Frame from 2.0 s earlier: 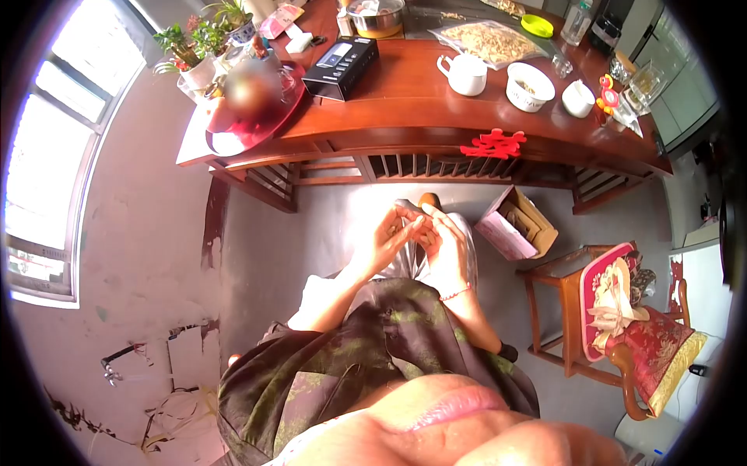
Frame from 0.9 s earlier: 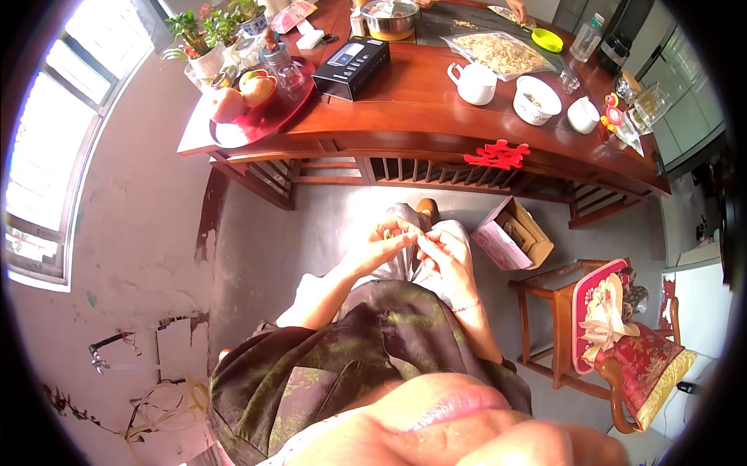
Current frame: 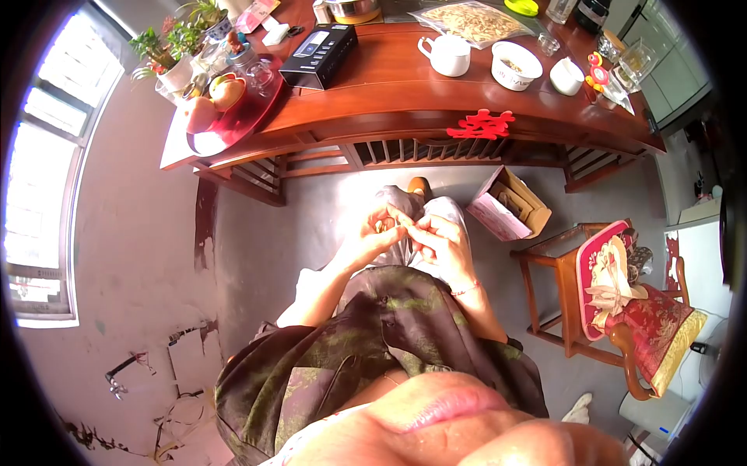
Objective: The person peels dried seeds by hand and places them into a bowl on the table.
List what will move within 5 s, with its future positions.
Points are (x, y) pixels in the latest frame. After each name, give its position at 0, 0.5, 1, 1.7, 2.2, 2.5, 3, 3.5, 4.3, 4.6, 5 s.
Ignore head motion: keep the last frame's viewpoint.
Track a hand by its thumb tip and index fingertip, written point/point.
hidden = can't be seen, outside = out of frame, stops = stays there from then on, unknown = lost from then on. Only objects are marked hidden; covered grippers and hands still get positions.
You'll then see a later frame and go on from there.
handful of dried seeds: (399, 225) (394, 223) (402, 214) (424, 219) (417, 222) (408, 222) (414, 227) (427, 222) (427, 223) (430, 221) (422, 216)
left hand: (405, 229)/(406, 226) (400, 223)/(399, 223) (406, 215)/(405, 213) (427, 226)/(429, 217) (418, 224)/(418, 221) (411, 221)/(410, 221) (420, 231)/(421, 230) (425, 231)/(425, 213) (426, 233)/(430, 220) (429, 232)/(431, 223) (421, 227)/(419, 217)
right hand: (415, 228)/(417, 236) (409, 229)/(408, 232) (413, 219)/(408, 218) (433, 220)/(425, 215) (429, 228)/(420, 224) (430, 227)/(420, 222) (443, 219)/(436, 208) (444, 207)/(436, 197) (434, 205)/(427, 194) (436, 211)/(428, 201) (436, 208)/(424, 202)

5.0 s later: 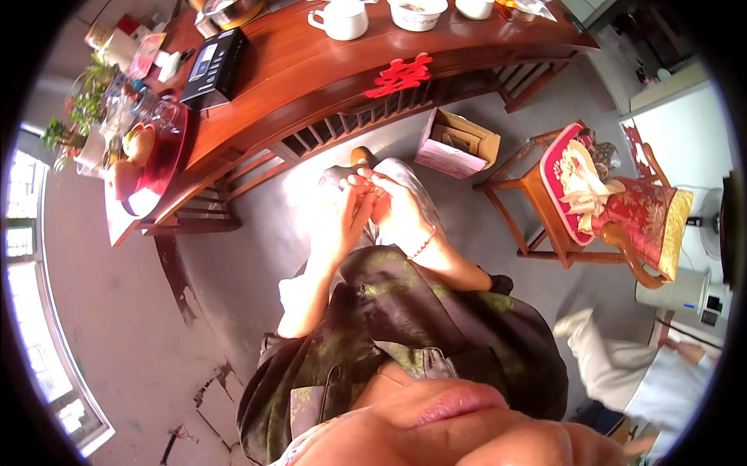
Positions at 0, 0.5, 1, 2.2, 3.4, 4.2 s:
handful of dried seeds: (366, 190) (350, 181) (325, 185) (335, 182) (333, 210) (354, 199)
left hand: (369, 201)/(364, 191) (339, 183)/(346, 186) (323, 184)/(335, 185) (333, 184)/(342, 190) (305, 188)/(351, 189) (355, 204)/(353, 200)
right hand: (378, 177)/(364, 175) (369, 180)/(357, 179) (436, 57)/(426, 41) (343, 188)/(337, 171) (344, 218)/(341, 208) (368, 195)/(364, 192)

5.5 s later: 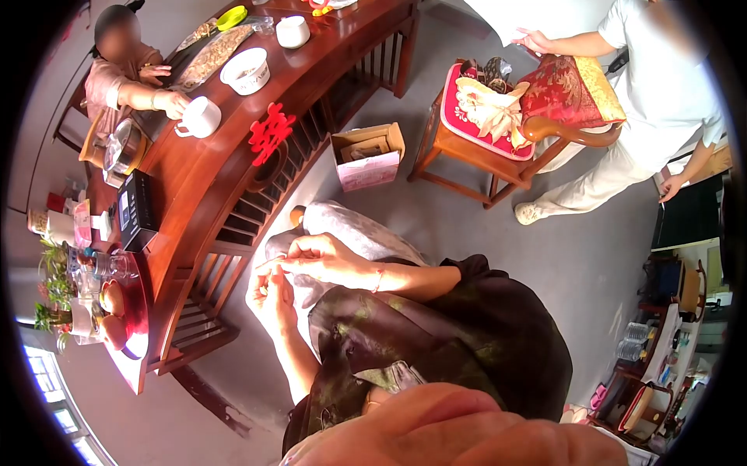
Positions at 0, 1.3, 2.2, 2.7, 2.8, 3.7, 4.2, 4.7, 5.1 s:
handful of dried seeds: (278, 264) (273, 275) (274, 277) (281, 281) (279, 278) (275, 275) (273, 270) (283, 277) (292, 274)
left hand: (275, 268)/(278, 262) (276, 276)/(278, 273) (278, 279)/(277, 273) (284, 281)/(284, 277) (282, 279)/(283, 274) (276, 277)/(276, 276) (272, 268)/(273, 268) (284, 273)/(285, 270) (296, 273)/(293, 273)
right hand: (288, 265)/(288, 269) (288, 269)/(288, 274) (281, 274)/(292, 280) (293, 279)/(299, 286) (291, 278)/(296, 286) (283, 275)/(283, 272) (278, 268)/(276, 266) (279, 250)/(274, 262) (287, 251)/(280, 260)

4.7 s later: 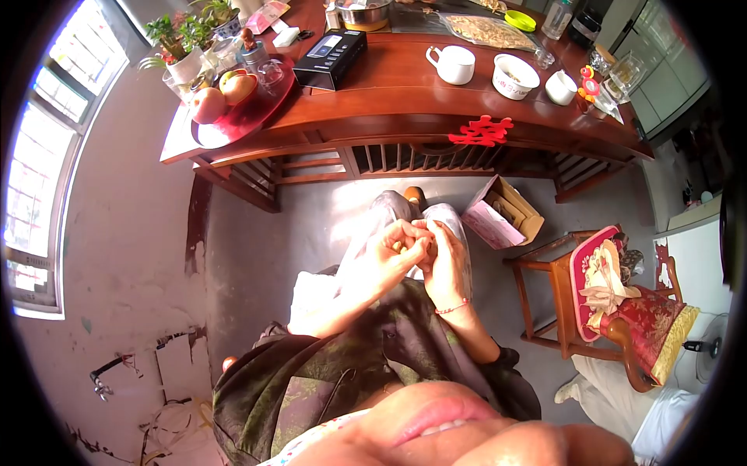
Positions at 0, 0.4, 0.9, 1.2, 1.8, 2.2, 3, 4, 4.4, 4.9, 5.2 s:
handful of dried seeds: (418, 241) (422, 245) (421, 237) (410, 227) (411, 233) (409, 235) (413, 231) (411, 227) (412, 229) (418, 228) (405, 224)
left hand: (424, 241)/(426, 239) (430, 249)/(426, 247) (428, 243)/(429, 236) (414, 228)/(414, 219) (411, 233)/(413, 231) (413, 235)/(412, 229) (420, 233)/(418, 229) (416, 227)/(414, 223) (416, 229)/(413, 225) (417, 231)/(420, 226) (397, 216)/(405, 221)
right hand: (436, 222)/(423, 225) (436, 227)/(423, 226) (436, 227)/(423, 228) (429, 232)/(420, 234) (424, 239)/(416, 242) (425, 238)/(415, 241) (443, 224)/(428, 214) (448, 222)/(430, 207) (428, 229)/(425, 229) (428, 233)/(425, 233) (435, 231)/(420, 231)

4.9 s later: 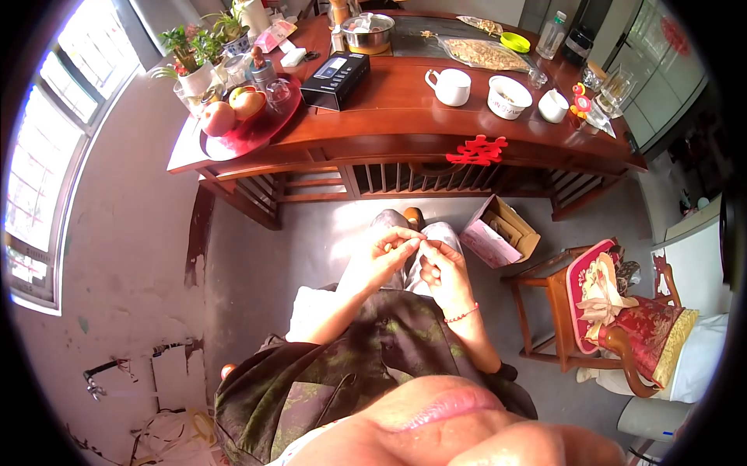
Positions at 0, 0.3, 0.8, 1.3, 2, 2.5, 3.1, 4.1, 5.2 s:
left hand: (416, 242)/(419, 238) (397, 228)/(406, 233) (395, 224)/(400, 233) (396, 226)/(401, 230) (413, 235)/(417, 238) (413, 250)/(412, 228) (417, 231)/(417, 236) (419, 234)/(415, 236) (414, 226)/(424, 234)
right hand: (426, 245)/(424, 245) (433, 242)/(419, 243) (423, 246)/(417, 242) (410, 252)/(415, 242) (421, 255)/(428, 239) (418, 255)/(420, 252) (454, 238)/(449, 237) (433, 245)/(426, 244) (526, 97)/(526, 99)

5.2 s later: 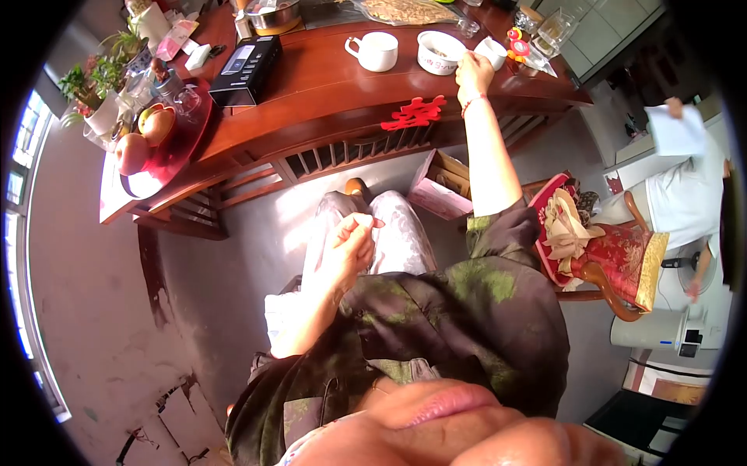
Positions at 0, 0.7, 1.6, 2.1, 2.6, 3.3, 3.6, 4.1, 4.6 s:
handful of dried seeds: (364, 223) (353, 212) (377, 234) (380, 239) (378, 240) (374, 242) (371, 237) (383, 230) (376, 233)
left hand: (366, 220)/(378, 225) (357, 211)/(365, 207) (376, 234)/(377, 236) (378, 238)/(377, 243) (376, 242)/(376, 245) (373, 239)/(373, 242) (371, 235)/(373, 236) (381, 229)/(382, 232) (377, 235)/(377, 233)
right hand: (463, 51)/(462, 52) (399, 176)/(389, 164) (397, 239)/(391, 244) (396, 244)/(392, 250) (395, 244)/(390, 251) (389, 247)/(386, 255) (389, 247)/(389, 245) (397, 238)/(394, 233) (391, 242)/(387, 239)

